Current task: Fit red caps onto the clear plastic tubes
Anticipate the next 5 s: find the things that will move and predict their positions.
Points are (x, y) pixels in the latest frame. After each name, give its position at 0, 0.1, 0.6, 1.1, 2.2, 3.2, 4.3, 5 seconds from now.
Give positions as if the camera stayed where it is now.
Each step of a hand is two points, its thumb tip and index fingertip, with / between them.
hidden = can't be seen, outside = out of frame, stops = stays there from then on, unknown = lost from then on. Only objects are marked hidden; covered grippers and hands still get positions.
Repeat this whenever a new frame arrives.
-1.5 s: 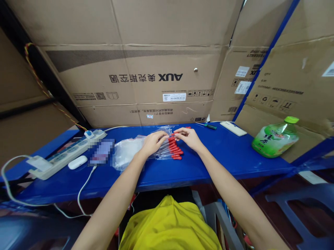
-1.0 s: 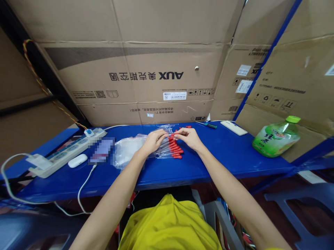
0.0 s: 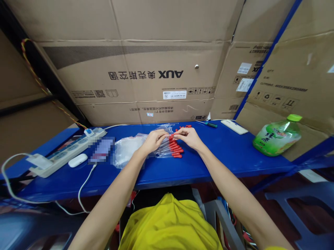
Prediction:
red cap: hidden hidden hidden hidden hidden hidden (188, 130) (174, 128)
left hand: (169, 135)/(170, 139) (170, 135)/(170, 139) (169, 135)/(170, 139) (167, 135)/(167, 137) (164, 137)/(166, 138) (165, 128)/(166, 128) (164, 134)/(167, 135) (163, 134)/(165, 133)
right hand: (174, 137)/(174, 136) (173, 137)/(174, 136) (173, 137)/(174, 135) (173, 134)/(171, 134) (178, 131)/(174, 131) (184, 126)/(187, 127) (187, 134)/(188, 131) (177, 130)/(172, 129)

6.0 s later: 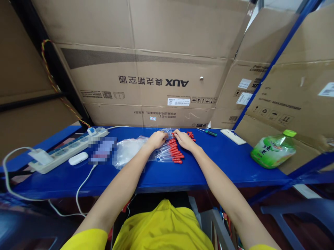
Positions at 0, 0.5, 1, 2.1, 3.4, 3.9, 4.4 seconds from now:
left hand: (163, 139)/(167, 139) (165, 133)/(169, 132) (171, 131)/(171, 134) (171, 133)/(173, 135) (172, 134)/(172, 136) (171, 132)/(171, 133) (172, 131)/(173, 134)

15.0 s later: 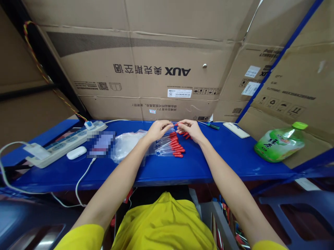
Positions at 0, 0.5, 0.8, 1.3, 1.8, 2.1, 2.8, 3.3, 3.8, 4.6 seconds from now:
red cap: (176, 125) (177, 127) (177, 127) (177, 127) (176, 127) (176, 127) (175, 126) (176, 126) (176, 127) (174, 132)
clear plastic tube: (168, 127) (168, 128) (168, 128) (167, 128) (167, 128) (167, 128) (166, 127) (166, 128) (166, 129) (165, 136)
left hand: (173, 126)/(174, 128) (173, 127)/(172, 131) (173, 126)/(173, 131) (173, 126)/(173, 131) (173, 126)/(174, 131) (174, 126)/(174, 131) (172, 127)/(172, 128) (172, 128)/(171, 129) (171, 129)/(172, 130) (164, 134)/(166, 133)
right hand: (178, 125)/(178, 125) (178, 127)/(178, 126) (178, 128)/(178, 126) (178, 126)/(178, 126) (178, 126)/(178, 126) (177, 127)/(177, 126) (178, 127)/(178, 125) (176, 128)/(176, 126) (176, 128)/(176, 126) (176, 130)/(173, 130)

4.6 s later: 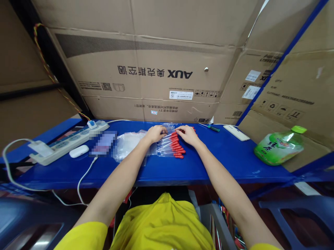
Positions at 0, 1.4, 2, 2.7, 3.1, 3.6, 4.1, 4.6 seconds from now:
red cap: hidden hidden hidden (193, 127) (191, 127) (191, 127) (189, 122) (177, 124)
left hand: (165, 135)/(167, 133) (170, 127)/(169, 129) (172, 129)/(171, 131) (173, 129)/(171, 132) (173, 129)/(171, 132) (173, 129)/(171, 132) (173, 128)/(172, 131) (172, 125)/(171, 129)
right hand: (177, 131)/(174, 131) (188, 132)/(184, 126) (196, 130)/(194, 124) (197, 131)/(190, 127) (193, 130)/(188, 127) (193, 130)/(188, 126) (189, 123)/(188, 122) (177, 126)/(177, 125)

